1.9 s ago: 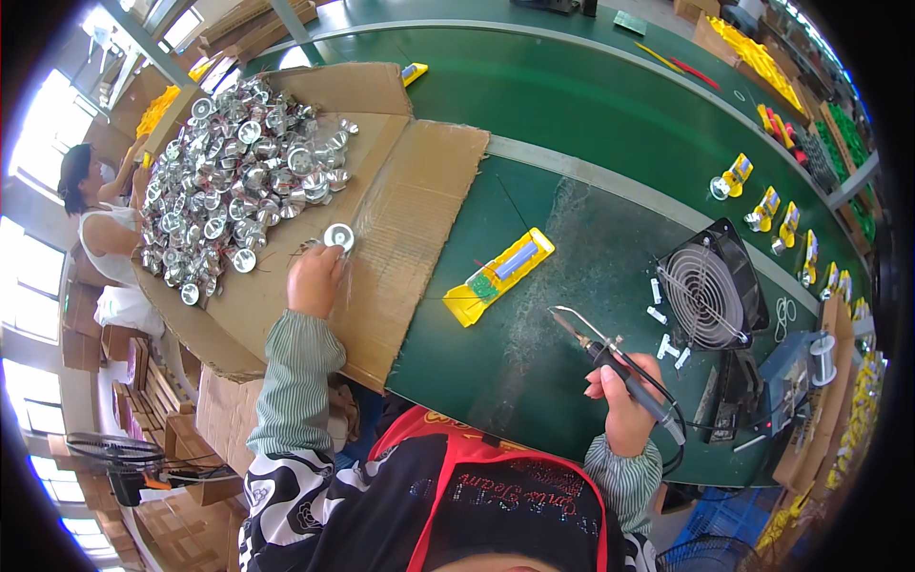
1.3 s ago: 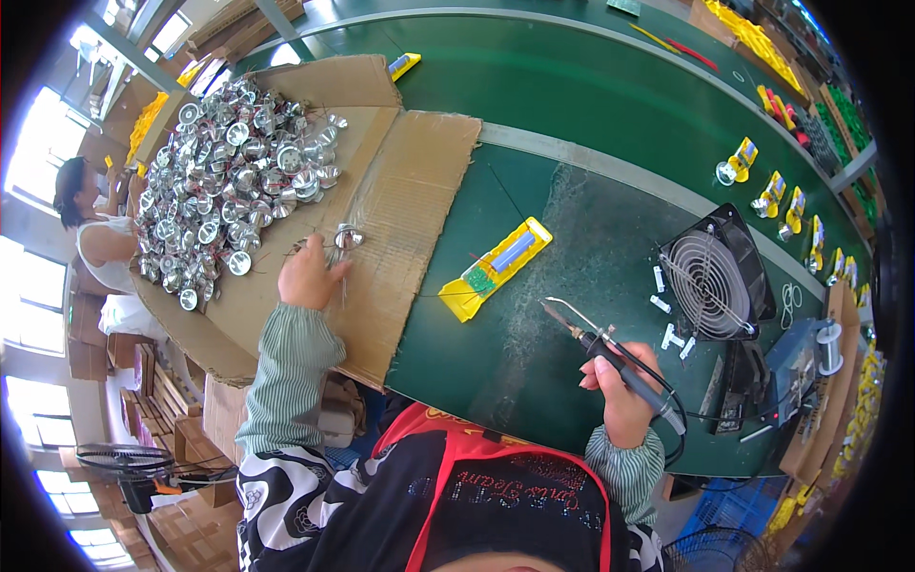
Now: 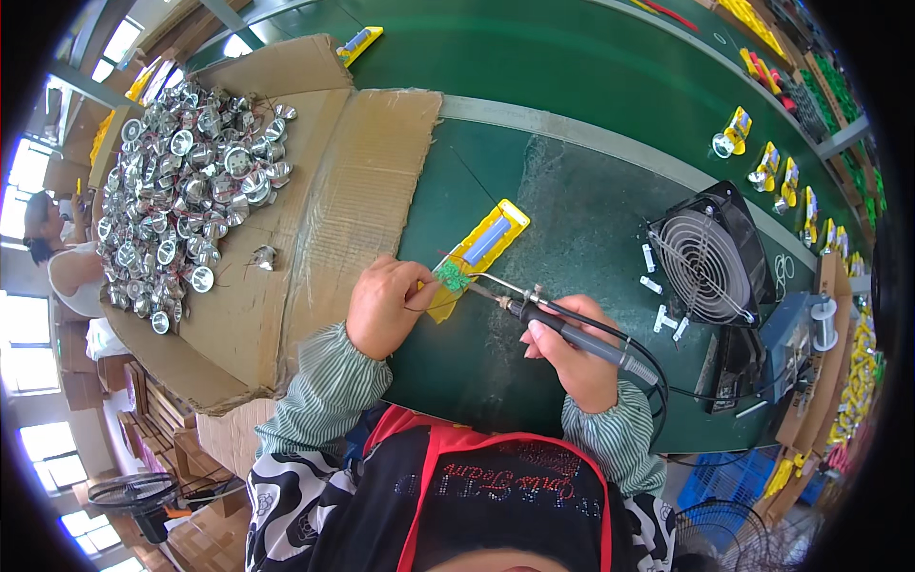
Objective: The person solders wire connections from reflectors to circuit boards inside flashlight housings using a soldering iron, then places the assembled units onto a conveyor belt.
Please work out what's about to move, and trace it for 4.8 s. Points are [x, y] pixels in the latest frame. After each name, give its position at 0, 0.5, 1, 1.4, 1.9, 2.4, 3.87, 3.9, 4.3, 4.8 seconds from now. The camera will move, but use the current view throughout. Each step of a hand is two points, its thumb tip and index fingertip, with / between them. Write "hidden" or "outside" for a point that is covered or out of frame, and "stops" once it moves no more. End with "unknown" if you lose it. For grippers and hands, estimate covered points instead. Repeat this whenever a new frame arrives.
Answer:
soldering iron: [560, 327] [552, 325] [557, 325] [568, 330] [573, 331] [563, 324] [599, 340] [601, 343] [631, 345] [624, 330]
yellow flashlight housing: [476, 253] [476, 253] [476, 253] [476, 253] [476, 253] [476, 253] [477, 255] [482, 252] [649, 138] [733, 133]
silver reflector with wires: hidden hidden hidden hidden [409, 321] hidden hidden hidden [615, 174] [728, 167]
left hand: [434, 289]/[424, 285] [432, 296]/[425, 293] [433, 296]/[426, 293] [432, 295]/[425, 292] [403, 298]/[401, 285] [425, 280]/[419, 277] [431, 316]/[428, 286] [437, 312]/[433, 280] [621, 160]/[616, 133] [413, 61]/[409, 22]
right hand: [535, 330]/[541, 316] [525, 326]/[531, 313] [529, 325]/[536, 311] [542, 330]/[549, 317] [547, 332]/[553, 318] [532, 324]/[538, 310] [568, 335]/[574, 319] [571, 335]/[575, 320] [612, 332]/[613, 321] [601, 320]/[601, 314]

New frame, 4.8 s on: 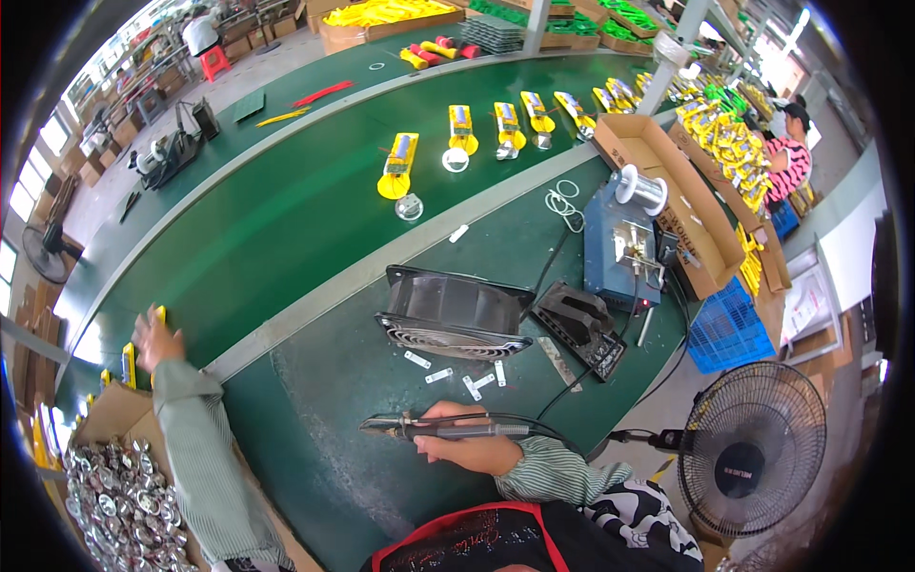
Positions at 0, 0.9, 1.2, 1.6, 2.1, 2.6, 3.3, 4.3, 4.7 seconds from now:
soldering iron: [446, 428] [448, 444] [443, 454] [436, 458] [442, 461] [415, 480] [389, 477] [394, 478] [385, 476]
yellow flashlight housing: [162, 320] [303, 449] [309, 466] stops
silver reflector with wires: [216, 566] [216, 566] [217, 561] [218, 555] [240, 552] hidden hidden hidden hidden
left hand: [175, 340]/[148, 310] [330, 490]/[290, 460] [238, 537]/[224, 529] [220, 560]/[211, 556] [225, 540]/[218, 536] [291, 515]/[290, 515] [312, 513]/[307, 516] [308, 522]/[304, 519] [307, 505]/[302, 503]
right hand: [419, 443]/[419, 434] [428, 456]/[427, 442] [427, 464]/[426, 450] [422, 469]/[421, 456] [423, 475]/[420, 460] [394, 494]/[388, 479] [370, 493]/[368, 481] [377, 494]/[372, 479] [367, 494]/[363, 481]

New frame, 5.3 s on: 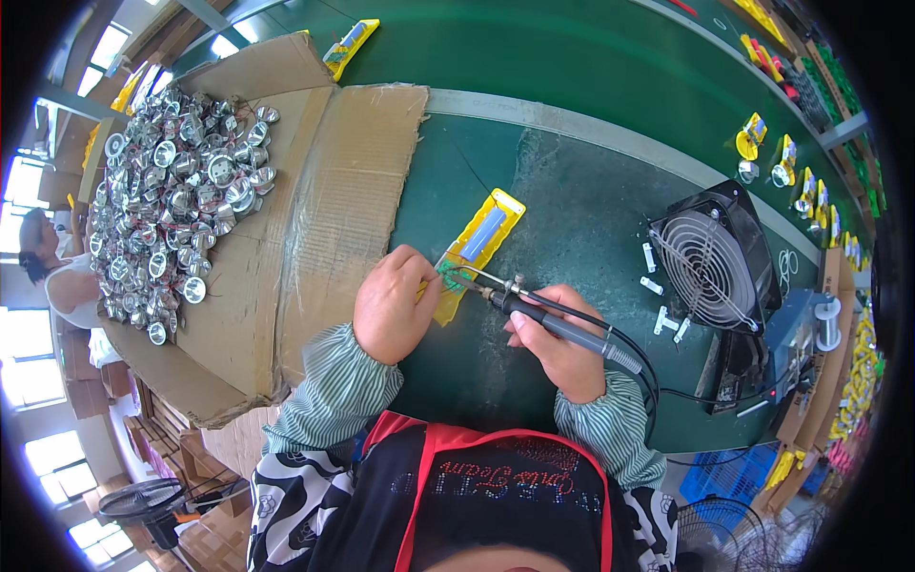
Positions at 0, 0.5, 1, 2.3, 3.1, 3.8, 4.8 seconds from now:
soldering iron: [550, 320] [578, 327] [614, 349] [628, 339] [619, 343] [606, 347] [541, 331]
yellow flashlight housing: [476, 252] [476, 252] [473, 249] [716, 108] stops
yellow flashlight housing: [350, 46] [350, 46] [350, 46] [386, 47] [461, 263] stops
left hand: [435, 282]/[428, 280] [435, 282]/[426, 282] [443, 322]/[429, 288] [376, 58]/[366, 21] [280, 156]/[273, 154] [314, 168]/[314, 163] [419, 294]/[413, 290]
right hand: [519, 321]/[525, 307] [545, 323]/[551, 311] [584, 340]/[590, 328] [602, 330]/[606, 321] [596, 341]/[605, 328] [580, 343]/[589, 330] [512, 330]/[515, 316]

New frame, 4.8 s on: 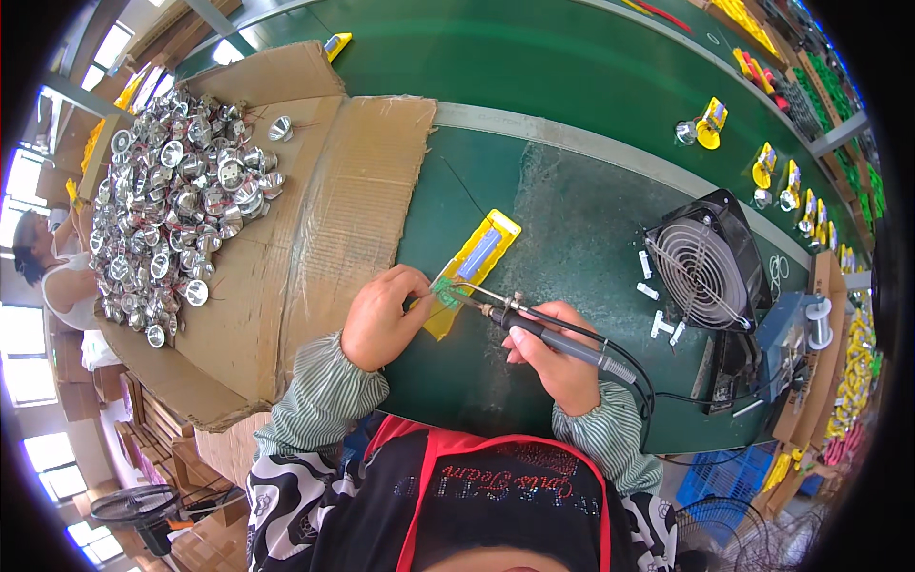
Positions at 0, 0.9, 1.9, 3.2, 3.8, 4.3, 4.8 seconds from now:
soldering iron: [545, 335] [560, 344] [594, 348] [664, 345] [644, 365] [631, 406] [746, 456]
yellow flashlight housing: [470, 270] [470, 270] [458, 264] [727, 132] stops
left hand: [426, 301]/[420, 297] [428, 301]/[422, 298] [395, 298]/[385, 299] [607, 118]/[616, 96] [332, 109]/[342, 79] [291, 180]/[300, 156] [266, 254]/[239, 231]
right hand: [517, 334]/[520, 321] [529, 344]/[533, 328] [521, 333]/[524, 326] [605, 325]/[601, 324] [579, 333]/[579, 327] [565, 371]/[568, 357] [724, 410]/[730, 403]

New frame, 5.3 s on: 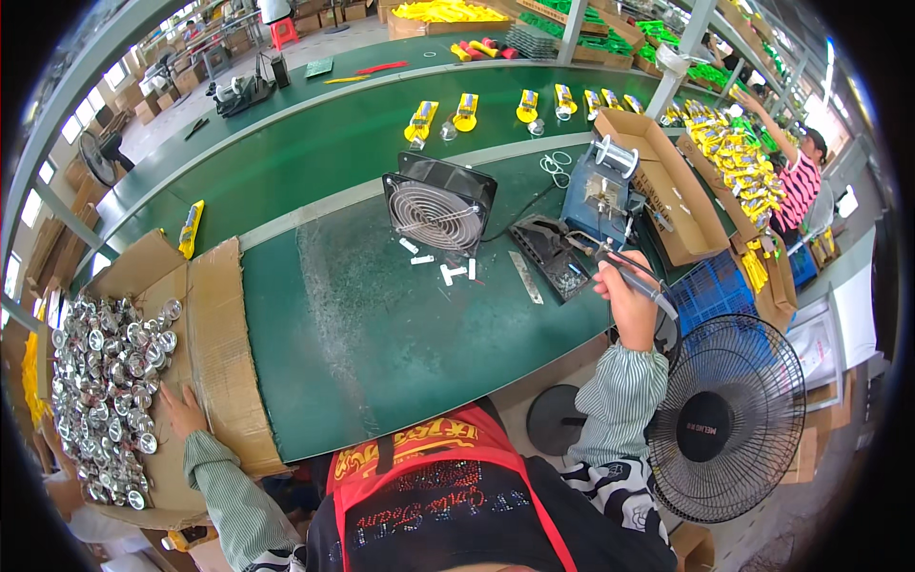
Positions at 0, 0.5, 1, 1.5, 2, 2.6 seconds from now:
soldering iron: [626, 275] [586, 244] [578, 240] stops
left hand: [182, 389]/[159, 383] [191, 388]/[167, 382] [198, 385]/[173, 380] [221, 400]/[195, 385] [209, 393]/[198, 390] [220, 402]/[204, 389]
right hand: [605, 264]/[609, 261] [577, 245]/[583, 235] [465, 344]/[465, 332] [446, 369]/[454, 368] [431, 371]/[441, 374] [430, 374]/[439, 378]

